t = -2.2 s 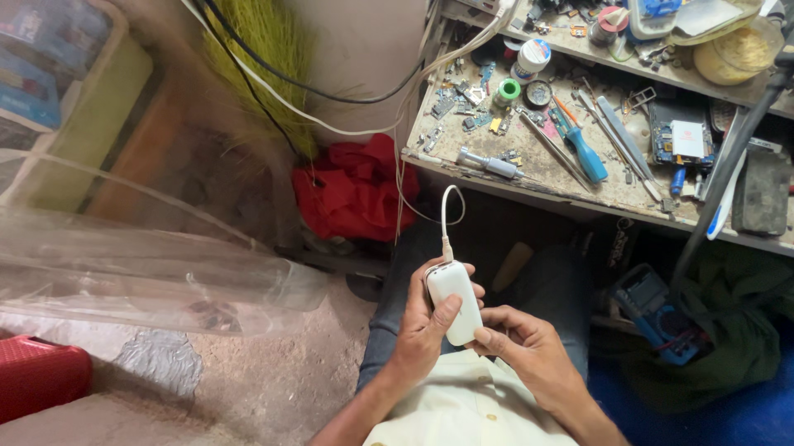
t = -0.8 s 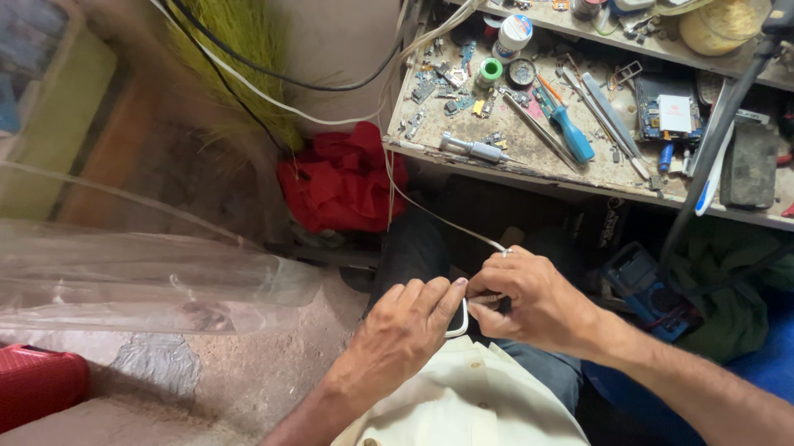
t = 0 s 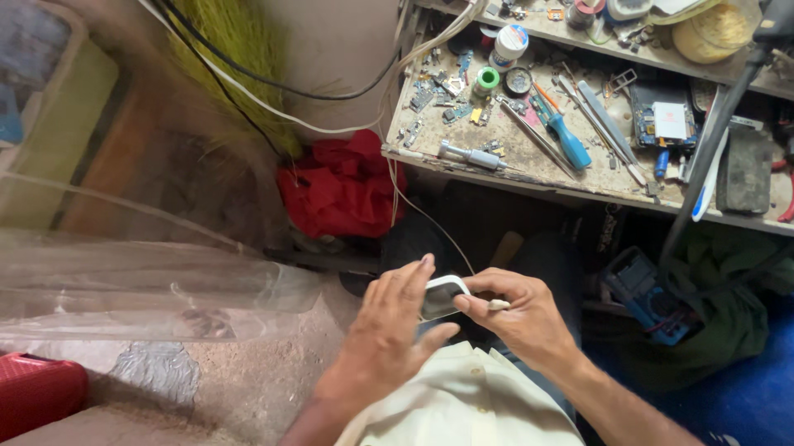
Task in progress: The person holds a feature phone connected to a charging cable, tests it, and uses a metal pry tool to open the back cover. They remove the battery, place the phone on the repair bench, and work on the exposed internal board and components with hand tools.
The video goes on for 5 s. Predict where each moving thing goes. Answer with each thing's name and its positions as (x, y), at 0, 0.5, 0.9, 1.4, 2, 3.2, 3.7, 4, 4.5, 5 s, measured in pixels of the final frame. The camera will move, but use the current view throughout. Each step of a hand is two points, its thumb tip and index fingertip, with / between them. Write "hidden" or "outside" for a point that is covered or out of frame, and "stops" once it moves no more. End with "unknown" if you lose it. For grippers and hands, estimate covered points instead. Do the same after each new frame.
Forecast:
white feature phone: (438, 299) (444, 298) (443, 300) (452, 298) (426, 307) (430, 309) (431, 318) (433, 320) (433, 326) (433, 330)
left hand: (446, 330)/(423, 264) (409, 322)/(412, 293) (408, 304)/(413, 285) (447, 324)/(449, 278) (439, 341)/(440, 281) (438, 345)/(443, 276) (432, 355)/(442, 283) (434, 358)/(446, 287) (433, 361)/(447, 291) (431, 364)/(448, 297)
right hand: (459, 304)/(453, 292) (482, 294)/(473, 276) (480, 294)/(470, 282) (475, 270)/(464, 272) (510, 284)/(503, 287) (482, 314)/(473, 296) (487, 318)/(476, 308) (487, 320)/(476, 311) (485, 325)/(475, 316) (484, 326)/(473, 322)

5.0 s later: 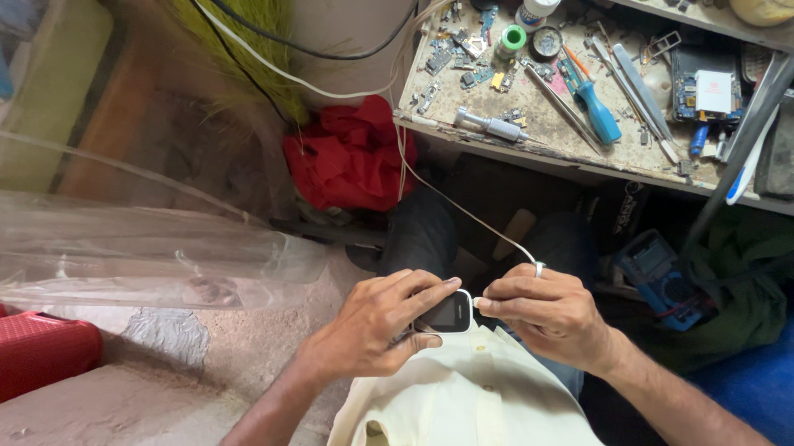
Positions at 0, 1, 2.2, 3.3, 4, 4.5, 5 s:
white feature phone: (440, 312) (454, 250) (392, 94) (412, 143) (406, 156) (400, 153) (419, 95)
silver precision screwdriver: (494, 125) hidden (493, 103) (628, 74) stops
blue-handled screwdriver: (598, 113) (598, 113) (598, 113) (598, 113) (610, 95) (668, 79) (606, 85)
left hand: (437, 347)/(457, 279) (456, 281)/(405, 171) (388, 85)/(398, 56) (405, 139)/(409, 121) (399, 153)/(400, 136) (391, 152)/(390, 126) (410, 99)/(403, 57)
right hand: (494, 310)/(483, 305) (501, 267)/(484, 257) (501, 118)/(513, 103) (631, 103)/(648, 97) (608, 85)/(625, 60) (662, 84)/(689, 59) (595, 96)/(609, 80)

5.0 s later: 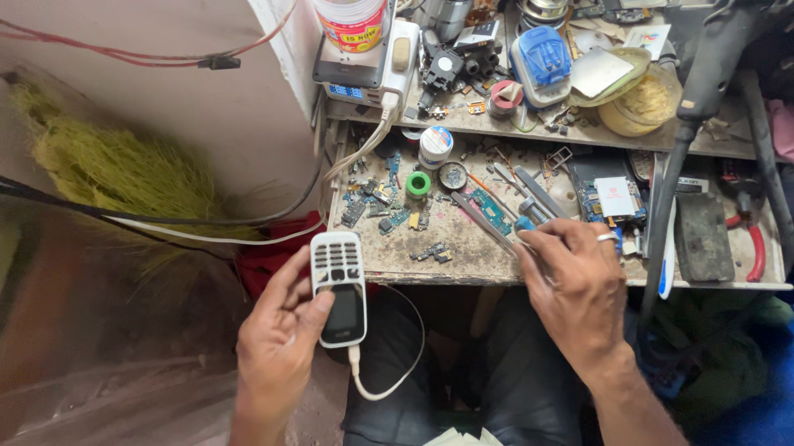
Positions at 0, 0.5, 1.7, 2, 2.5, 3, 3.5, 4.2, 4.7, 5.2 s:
white feature phone: (337, 287) (354, 248) (343, 262) (392, 295) (425, 348) (440, 355) (378, 327) (270, 325) (281, 331) (260, 338)
blue-handled screwdriver: (527, 228) (540, 247) stops
metal tweezers: (486, 225) (496, 225) (507, 236) stops
left hand: (327, 299)/(314, 249) (348, 251)/(334, 210) (332, 273)/(324, 224) (377, 306)/(380, 253) (408, 377)/(408, 324) (420, 384)/(425, 359) (365, 360)/(370, 331) (267, 359)/(272, 332) (279, 361)/(283, 336) (263, 377)/(257, 346)
right hand: (518, 251)/(527, 235) (511, 245)/(519, 227) (431, 223)/(423, 195) (418, 285)/(404, 243) (452, 326)/(433, 302) (465, 321)/(446, 292) (459, 335)/(445, 309) (349, 260)/(358, 251) (330, 265)/(338, 253) (509, 355)/(497, 342)

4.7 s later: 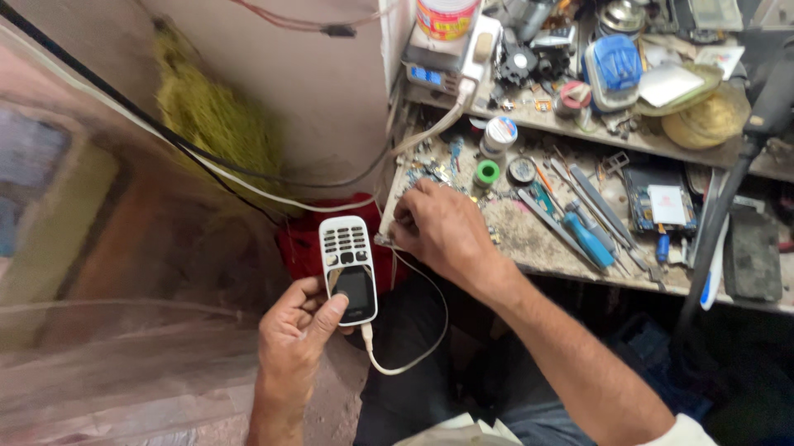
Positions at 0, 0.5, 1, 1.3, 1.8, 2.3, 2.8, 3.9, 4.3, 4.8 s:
white feature phone: (349, 270) (325, 271) (347, 283) (361, 273) (369, 246) (409, 242) (421, 225) (418, 211) stops
left hand: (342, 298)/(344, 279) (329, 307)/(323, 283) (352, 318)/(349, 294) (357, 308)/(358, 284) (358, 281)/(364, 255) (394, 261)/(404, 243) (404, 245)/(408, 228) (409, 228)/(393, 213) (414, 251)/(402, 239) (428, 298)/(420, 285)
right hand: (393, 224)/(402, 213) (543, 334)/(532, 322) (492, 284)/(486, 279) (507, 313)/(505, 315) (550, 308)/(544, 290) (532, 284)/(532, 267) (538, 293)/(537, 276) (572, 284)/(575, 266) (578, 245)/(584, 229) (563, 240)/(575, 229)

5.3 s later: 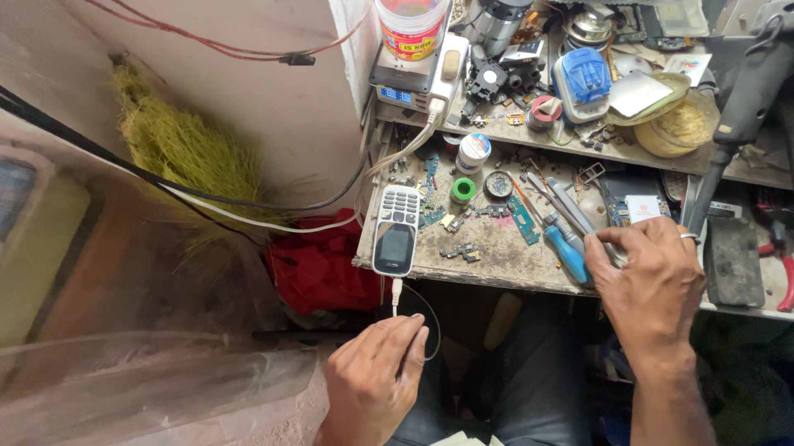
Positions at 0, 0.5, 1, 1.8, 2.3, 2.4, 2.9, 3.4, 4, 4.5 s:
blue-handled screwdriver: (567, 254) (567, 251) (595, 248) (601, 223) (606, 210) (604, 208) (601, 203) (603, 197) (609, 193) (613, 199)
metal tweezers: (583, 223) (568, 209) stops
small teal circuit board: (522, 221) (522, 221) (522, 221) (522, 221) (530, 208) (532, 205) (531, 204) (533, 206) stops
left hand: (423, 332)/(415, 317) (460, 287)/(468, 258) (447, 274)/(459, 259) (469, 261)/(488, 227) (513, 256)/(520, 238) (532, 243)/(515, 225) (521, 235)/(510, 225) (529, 238)/(512, 233) (522, 236)/(516, 237) (531, 240)/(518, 238)
right hand: (591, 241)/(605, 240) (561, 260)/(582, 244) (579, 259)/(587, 241) (579, 254)/(595, 241) (585, 242)/(602, 235) (579, 241)/(599, 234) (580, 234)/(594, 230) (581, 233)/(588, 219) stops

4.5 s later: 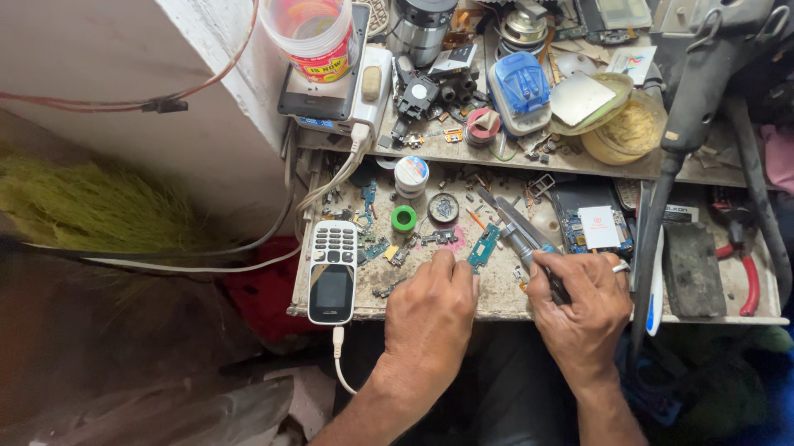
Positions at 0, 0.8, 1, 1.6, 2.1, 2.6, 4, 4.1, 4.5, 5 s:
blue-handled screwdriver: (551, 251) (552, 251) (551, 251) (550, 251) (548, 253) (548, 255) (553, 264) (568, 286) (570, 294) (567, 301)
small teal circuit board: (483, 245) (487, 241) (489, 239) (473, 271) stops
left hand: (477, 283)/(462, 282) (496, 297)/(501, 284) (499, 290)/(497, 286) (495, 305)/(488, 308) (478, 381)/(451, 400) (473, 332)/(458, 337) (468, 403)/(464, 393) (450, 411)/(455, 392) (433, 419)/(440, 399) (441, 426)/(439, 410)
right hand: (535, 267)/(540, 256) (537, 267)/(543, 257) (536, 268)/(544, 258) (534, 266)/(541, 258) (534, 266)/(541, 263) (533, 270)/(541, 262) (545, 278)/(552, 270) (556, 284)/(565, 274) (621, 348)/(625, 333) (563, 333)/(575, 309)

